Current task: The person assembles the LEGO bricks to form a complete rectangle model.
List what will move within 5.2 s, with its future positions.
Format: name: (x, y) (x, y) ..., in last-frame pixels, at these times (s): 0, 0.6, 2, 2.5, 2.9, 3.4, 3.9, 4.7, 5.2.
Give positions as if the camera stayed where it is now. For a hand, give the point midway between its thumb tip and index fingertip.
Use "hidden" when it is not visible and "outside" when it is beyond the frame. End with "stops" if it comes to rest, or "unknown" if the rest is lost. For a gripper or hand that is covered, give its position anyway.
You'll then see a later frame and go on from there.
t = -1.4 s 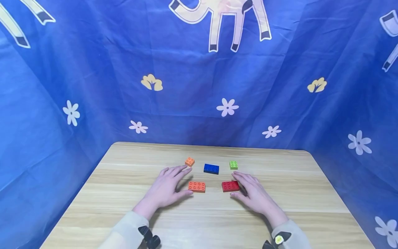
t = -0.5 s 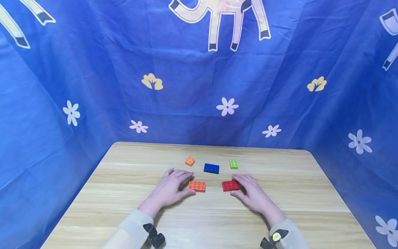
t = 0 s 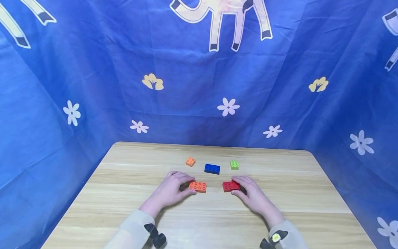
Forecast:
long red LEGO brick: (231, 186) (232, 186) (227, 186) (224, 186) (223, 186) stops
left hand: (184, 186) (185, 187) (188, 187) (189, 186) (191, 187) stops
right hand: (221, 186) (222, 186) (217, 186) (214, 186) (212, 187) (210, 187) (210, 187) (213, 181) (211, 175)

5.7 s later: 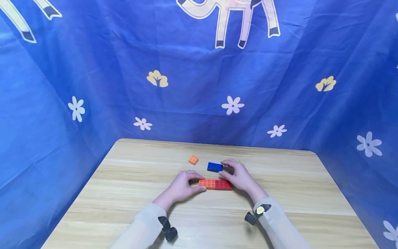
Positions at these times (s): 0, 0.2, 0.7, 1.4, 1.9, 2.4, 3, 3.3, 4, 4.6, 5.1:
long blue LEGO brick: (215, 167) (215, 167) (215, 167) (216, 167) (216, 166) (217, 167) (218, 171) (218, 174) (216, 180) stops
right hand: (210, 168) (209, 167) (206, 168) (205, 167) (206, 167) (207, 168) (207, 172) (207, 174) (206, 181) stops

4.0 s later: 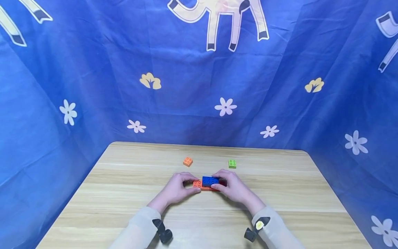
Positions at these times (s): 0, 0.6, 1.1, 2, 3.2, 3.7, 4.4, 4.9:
left hand: (190, 186) (190, 186) (190, 185) (197, 183) stops
right hand: (200, 182) (200, 183) (201, 183) (200, 184) (200, 183) (200, 183) (216, 166) (221, 161)

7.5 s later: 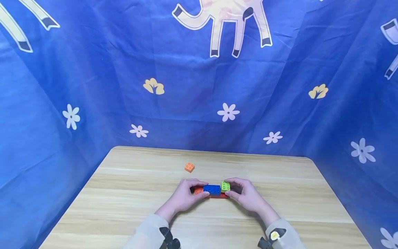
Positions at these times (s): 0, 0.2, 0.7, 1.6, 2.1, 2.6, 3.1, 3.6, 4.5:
left hand: (198, 190) (199, 190) (199, 191) (199, 190) (198, 190) (199, 189) (198, 189) (192, 180) (182, 167)

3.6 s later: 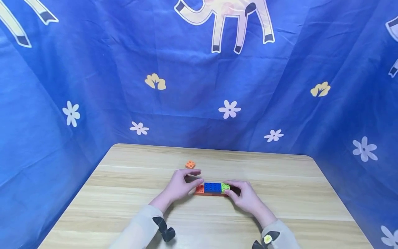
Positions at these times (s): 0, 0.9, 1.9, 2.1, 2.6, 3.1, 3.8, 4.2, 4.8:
small orange LEGO brick: (190, 165) (190, 164) (190, 165) (191, 165) (192, 166) (193, 169) (198, 181) (199, 185) (200, 187)
left hand: (192, 176) (182, 164) (182, 164) (182, 164) (184, 165) (185, 170) (191, 181) (192, 186) (193, 187)

